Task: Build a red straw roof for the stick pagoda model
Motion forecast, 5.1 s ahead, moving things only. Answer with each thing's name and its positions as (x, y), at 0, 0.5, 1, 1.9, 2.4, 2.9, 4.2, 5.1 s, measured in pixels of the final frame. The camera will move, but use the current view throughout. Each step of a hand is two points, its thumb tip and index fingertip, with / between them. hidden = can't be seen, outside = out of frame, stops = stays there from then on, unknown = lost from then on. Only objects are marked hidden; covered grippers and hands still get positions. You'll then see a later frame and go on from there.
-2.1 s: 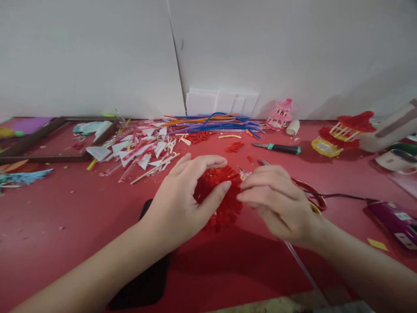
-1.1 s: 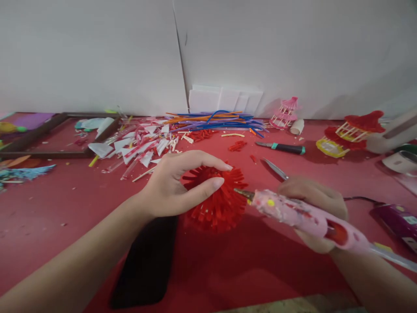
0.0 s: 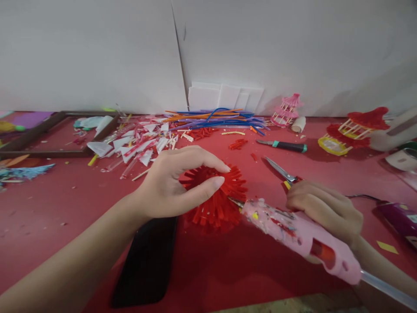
pink hot glue gun: (298, 234) (302, 229) (260, 190) (246, 182) stops
short red straw piece: hidden hidden hidden hidden hidden hidden (231, 182) (235, 208)
left hand: (220, 180)/(230, 176) (221, 180)/(231, 176) (215, 185)/(232, 176) (216, 188)/(227, 179) (211, 182)/(227, 173) (190, 154)/(220, 163) (217, 170)/(227, 188) (218, 187)/(227, 169)
right hand: (296, 209)/(288, 215) (298, 214)/(286, 207) (277, 184)/(260, 178) (248, 150)/(238, 150) (231, 156)/(229, 149) (245, 151)/(241, 149) (235, 198)/(242, 208) (244, 215)/(239, 216)

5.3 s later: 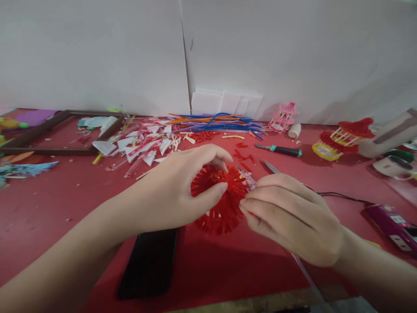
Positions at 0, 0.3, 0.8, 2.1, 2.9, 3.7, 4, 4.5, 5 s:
left hand: (223, 184)/(229, 170) (223, 184)/(230, 171) (224, 186)/(230, 175) (223, 185)/(230, 176) (225, 186)/(229, 174) (223, 186)/(231, 176) (224, 186)/(230, 172) (223, 187)/(230, 174) (235, 184)/(223, 172)
right hand: (246, 209)/(243, 211) (244, 210)/(242, 217) (241, 213)/(248, 226) (251, 206)/(241, 205) (256, 214)/(247, 218) (253, 208)/(247, 220) (254, 209)/(246, 215) (252, 210)/(245, 212) (250, 206)/(244, 207)

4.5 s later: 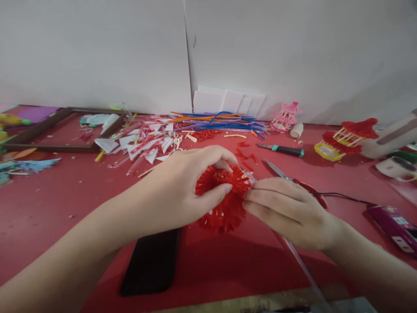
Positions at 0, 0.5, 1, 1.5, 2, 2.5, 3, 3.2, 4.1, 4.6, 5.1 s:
pink hot glue gun: (250, 179) (250, 179) (250, 179) (250, 179) (250, 179) (250, 179) (250, 179) (250, 179) (250, 179) (260, 190) (270, 197)
left hand: (226, 186)/(233, 173) (238, 183)/(226, 170) (231, 185)/(227, 176) (228, 178)/(237, 174) (240, 182)/(238, 173) (232, 172)/(239, 169) (238, 182)/(238, 175) (238, 183)/(238, 177) (237, 181)/(240, 178) (235, 179)/(235, 176) (230, 194)/(238, 172)
right hand: (255, 209)/(248, 211) (252, 205)/(246, 206) (253, 208)/(246, 211) (248, 215)/(249, 206) (246, 212)/(244, 212) (250, 210)/(249, 209) (247, 213)/(241, 217) (246, 215)/(240, 219) (239, 217)/(236, 220) (276, 194)/(261, 185) unknown

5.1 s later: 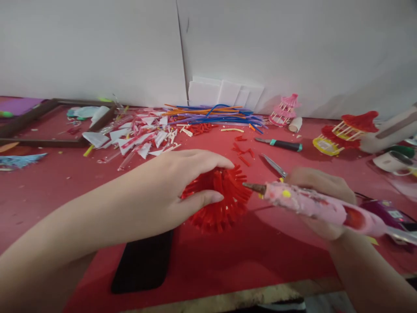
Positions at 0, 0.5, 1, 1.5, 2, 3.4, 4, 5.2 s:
pink hot glue gun: (266, 193) (298, 215) (299, 215) (286, 201) (259, 189) stops
short red straw piece: hidden hidden hidden hidden hidden (226, 155) (241, 194) (243, 195)
left hand: (223, 190)/(233, 166) (218, 183)/(224, 168) (215, 184)/(224, 168) (217, 182)/(224, 168) (216, 180)/(226, 169) (212, 146)/(216, 159) (221, 176)/(225, 191) (222, 181)/(228, 166)

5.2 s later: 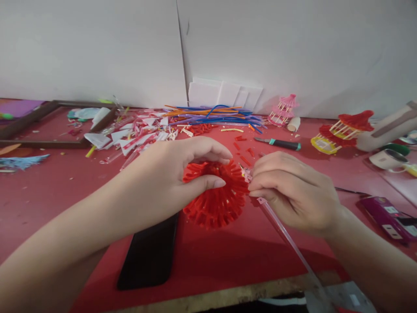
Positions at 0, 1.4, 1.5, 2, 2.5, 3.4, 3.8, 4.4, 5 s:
stick pagoda model with red straw roof and cream base: (214, 193) (215, 192) (214, 192) (214, 192) (214, 192) (214, 185) (208, 181) (222, 184) (213, 181)
short red straw piece: (245, 191) (240, 198) (239, 198) hidden hidden hidden hidden hidden hidden
left hand: (225, 179)/(230, 164) (221, 177)/(227, 164) (221, 177)/(227, 163) (222, 178)/(230, 165) (223, 177)/(232, 140) (223, 168)/(230, 148) (207, 136)/(212, 137) (191, 104)/(208, 134) (220, 166)/(231, 158)
right hand: (254, 192)/(251, 198) (251, 206)/(248, 207) (251, 205)/(247, 207) (245, 198)/(244, 202) (246, 202)/(243, 205) (241, 222)/(247, 191) (243, 178)/(234, 180) (248, 169)/(249, 170) (234, 208)/(240, 203)

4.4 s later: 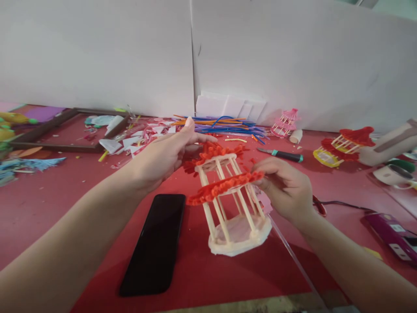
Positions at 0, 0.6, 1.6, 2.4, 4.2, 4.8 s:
stick pagoda model with red straw roof and cream base: (227, 193) (219, 190) (223, 191) (224, 190) (218, 189) (218, 188)
pink hot glue gun: (263, 201) (263, 201) (263, 201) (263, 201) (314, 216) (294, 219)
left hand: (202, 119)/(215, 144) (226, 176)/(237, 168) (232, 179)/(240, 166) (232, 178)/(241, 166) (227, 177)/(230, 164) (226, 177)/(229, 164)
right hand: (252, 180)/(253, 181) (238, 217)/(244, 212) (243, 207)/(239, 209) (241, 206)/(241, 201) (289, 215)/(285, 204) (286, 212)/(284, 210)

